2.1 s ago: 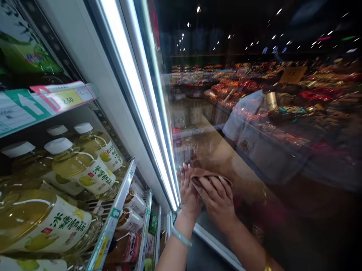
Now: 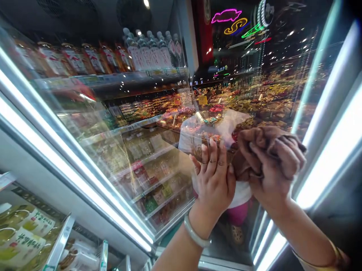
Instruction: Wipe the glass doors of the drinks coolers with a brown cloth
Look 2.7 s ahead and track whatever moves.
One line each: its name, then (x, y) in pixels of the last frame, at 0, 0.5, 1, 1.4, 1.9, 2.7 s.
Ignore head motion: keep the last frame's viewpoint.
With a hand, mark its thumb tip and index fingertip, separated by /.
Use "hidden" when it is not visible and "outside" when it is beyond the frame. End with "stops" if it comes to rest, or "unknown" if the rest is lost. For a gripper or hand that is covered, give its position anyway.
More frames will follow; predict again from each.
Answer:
brown cloth: (267, 151) (269, 160) (229, 165) (198, 168) (157, 167) (158, 158)
silver-framed glass cooler door: (192, 135) (194, 137) (188, 138) (175, 143) (162, 144) (156, 141)
left hand: (226, 170)/(221, 146) (218, 172)/(216, 150) (187, 168)/(180, 149) (164, 172)/(154, 154) (141, 174)/(127, 159) (135, 178)/(122, 162)
right hand: (245, 165)/(252, 150) (252, 167)/(259, 149) unknown

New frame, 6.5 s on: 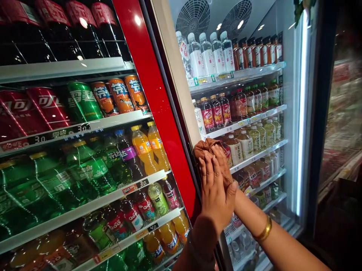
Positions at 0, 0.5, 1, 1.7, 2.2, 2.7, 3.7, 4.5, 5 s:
brown cloth: (208, 151) (210, 157) (214, 148) (223, 131) (222, 129) (229, 125) (266, 128) (275, 120) (281, 118)
silver-framed glass cooler door: (249, 135) (237, 130) stops
left hand: (231, 182)/(215, 159) (215, 180)/(212, 163) (221, 156)/(224, 144) (227, 138)/(227, 129) (228, 138)/(230, 127) (232, 132)/(235, 122) (267, 131)/(265, 131) (284, 123)/(280, 119) (288, 121)/(287, 118)
right hand: (203, 164)/(206, 150) (211, 177)/(213, 162) (231, 157)/(224, 147) (234, 145)/(231, 137) (240, 140)/(236, 132) (252, 129)/(249, 122) (270, 125)/(270, 114) (280, 118)/(280, 107) (284, 117)/(283, 107)

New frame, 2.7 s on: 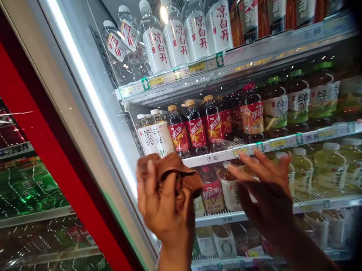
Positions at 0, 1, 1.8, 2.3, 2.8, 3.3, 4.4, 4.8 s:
brown cloth: (173, 175) (287, 184) (318, 175) (345, 170) outside outside outside outside
left hand: (183, 184)/(180, 172) (284, 194)/(282, 191) (351, 192)/(336, 177) outside outside outside outside outside
right hand: (236, 184)/(225, 171) (301, 181)/(303, 159) (342, 170)/(347, 144) outside outside outside outside outside

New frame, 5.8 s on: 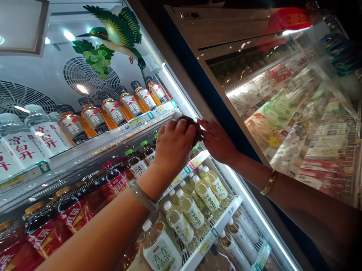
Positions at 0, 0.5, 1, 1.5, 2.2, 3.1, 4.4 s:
brown cloth: (189, 126) (203, 140) (194, 126) (190, 122) (168, 104) (126, 103) (55, 129)
left hand: (198, 141)/(195, 138) (209, 155)/(208, 142) (199, 131)/(196, 127) (195, 124)/(192, 119) (170, 106)/(170, 102) (135, 110)/(138, 106) (68, 135)/(72, 128)
right hand: (203, 138)/(192, 127) (201, 140)/(194, 125) (204, 138)/(195, 124) (204, 140)/(194, 127) (176, 112)/(168, 95) (143, 108)/(129, 93) (81, 129)/(63, 110)

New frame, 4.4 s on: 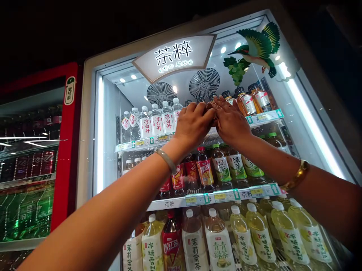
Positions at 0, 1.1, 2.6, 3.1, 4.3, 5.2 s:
brown cloth: (205, 113) (172, 121) (115, 130) (117, 146) (87, 168) (80, 140)
left hand: (212, 118)/(211, 114) (177, 128)/(178, 124) (120, 135)/(122, 128) (116, 151)/(118, 145) (63, 187)/(59, 169) (58, 198)/(66, 176)
right hand: (216, 116)/(208, 102) (182, 128)/(175, 112) (139, 133)/(138, 117) (136, 136)/(138, 121) (85, 182)/(71, 175) (75, 154)/(67, 141)

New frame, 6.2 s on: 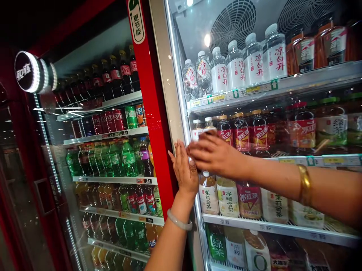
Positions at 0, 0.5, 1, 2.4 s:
brown cloth: (203, 149) (235, 160) (276, 164) (342, 188)
left hand: (195, 162)/(183, 140) (223, 168)/(211, 146) (253, 188)/(236, 161) (279, 211)/(272, 188)
right hand: (204, 161)/(195, 160) (234, 175)/(226, 176) (263, 178)/(256, 173) (319, 194)/(314, 188)

